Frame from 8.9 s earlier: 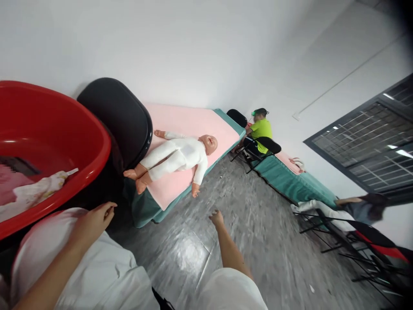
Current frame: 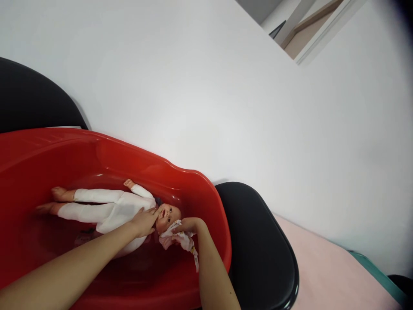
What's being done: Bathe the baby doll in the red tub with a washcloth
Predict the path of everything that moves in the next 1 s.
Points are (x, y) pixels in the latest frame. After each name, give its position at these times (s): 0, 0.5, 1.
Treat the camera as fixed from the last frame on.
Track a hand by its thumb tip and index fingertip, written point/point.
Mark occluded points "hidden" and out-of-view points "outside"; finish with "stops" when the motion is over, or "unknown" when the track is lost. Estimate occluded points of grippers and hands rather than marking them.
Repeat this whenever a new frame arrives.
white patterned washcloth: (179, 239) (179, 238) (187, 213)
right hand: (171, 235)/(176, 234) (173, 233)/(175, 231) (189, 203)/(193, 204)

